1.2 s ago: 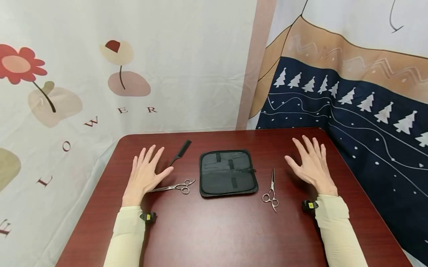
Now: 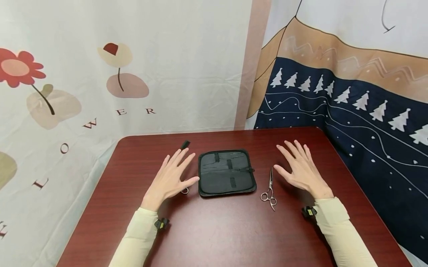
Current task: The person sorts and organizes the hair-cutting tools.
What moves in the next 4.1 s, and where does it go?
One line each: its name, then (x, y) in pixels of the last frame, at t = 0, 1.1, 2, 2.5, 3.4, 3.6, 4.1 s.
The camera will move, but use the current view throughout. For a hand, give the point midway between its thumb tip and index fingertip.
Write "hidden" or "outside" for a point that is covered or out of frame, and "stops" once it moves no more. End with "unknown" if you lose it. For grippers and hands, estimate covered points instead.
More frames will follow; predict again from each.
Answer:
left hand: (190, 166) (212, 186) (211, 189) unknown
right hand: (272, 157) (263, 180) (263, 190) (266, 193) (265, 194) (266, 194) (271, 195)

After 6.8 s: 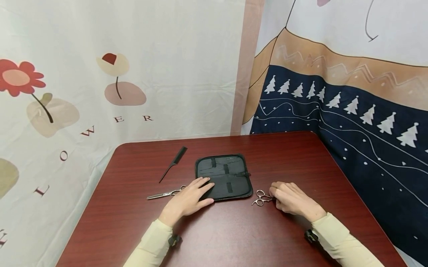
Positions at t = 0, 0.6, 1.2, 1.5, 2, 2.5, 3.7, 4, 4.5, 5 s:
silver hair-cutting scissors: (273, 197) (270, 193) (263, 181) (260, 174) (254, 167) (249, 163) (248, 163) (246, 165) (242, 167) (240, 170)
right hand: (274, 200) (271, 195) (263, 182) (259, 175) (253, 167) (247, 164) (245, 164) (242, 166) (238, 170) (237, 173)

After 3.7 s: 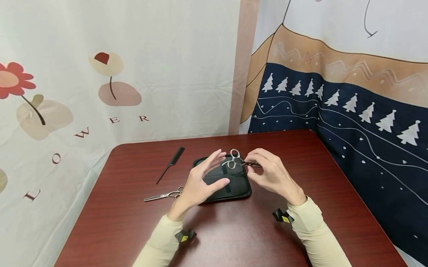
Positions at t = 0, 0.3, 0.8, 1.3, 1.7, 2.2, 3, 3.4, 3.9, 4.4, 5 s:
silver hair-cutting scissors: (245, 164) (243, 165) (240, 168) (238, 171) (237, 171) (236, 170) (226, 166) (218, 164) (209, 166) (206, 171) (209, 176)
left hand: (219, 166) (219, 162) (224, 164) (224, 166) (224, 168) (224, 167) (220, 164) (219, 163) (217, 164) (218, 168) (223, 173)
right hand: (242, 165) (240, 167) (236, 171) (234, 174) (234, 174) (232, 173) (232, 169) (235, 164) (236, 161) (235, 161) (226, 172)

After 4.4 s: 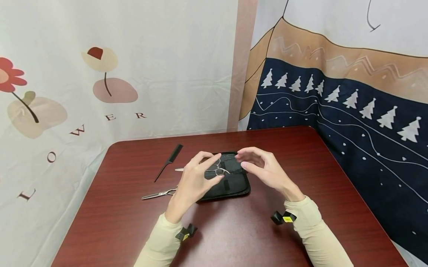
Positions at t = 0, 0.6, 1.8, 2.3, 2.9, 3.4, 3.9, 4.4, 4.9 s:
silver hair-cutting scissors: (204, 170) (207, 175) (210, 178) (211, 178) (212, 177) (213, 176) (217, 172) (224, 166) (224, 166)
left hand: (216, 166) (222, 172) (226, 177) (227, 178) (227, 178) (228, 178) (223, 171) (209, 166) (209, 168)
right hand: (234, 159) (225, 171) (223, 181) (222, 181) (221, 179) (223, 179) (227, 174) (237, 168) (238, 168)

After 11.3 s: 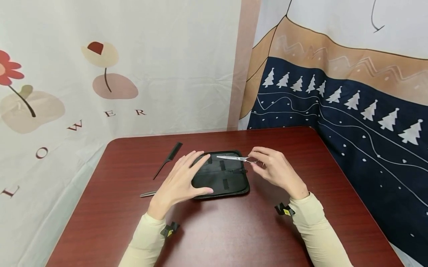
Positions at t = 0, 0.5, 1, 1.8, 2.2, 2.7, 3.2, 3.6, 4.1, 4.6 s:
silver hair-cutting scissors: (241, 159) (246, 158) (247, 159) (249, 162) (247, 165) (246, 166) (244, 166) (242, 165) (238, 165) (233, 164)
left hand: (205, 175) (202, 177) (197, 184) stops
right hand: (245, 161) (248, 160) (249, 162) (250, 164) (250, 166) (249, 166) (247, 166) (244, 167) (239, 166) (235, 164)

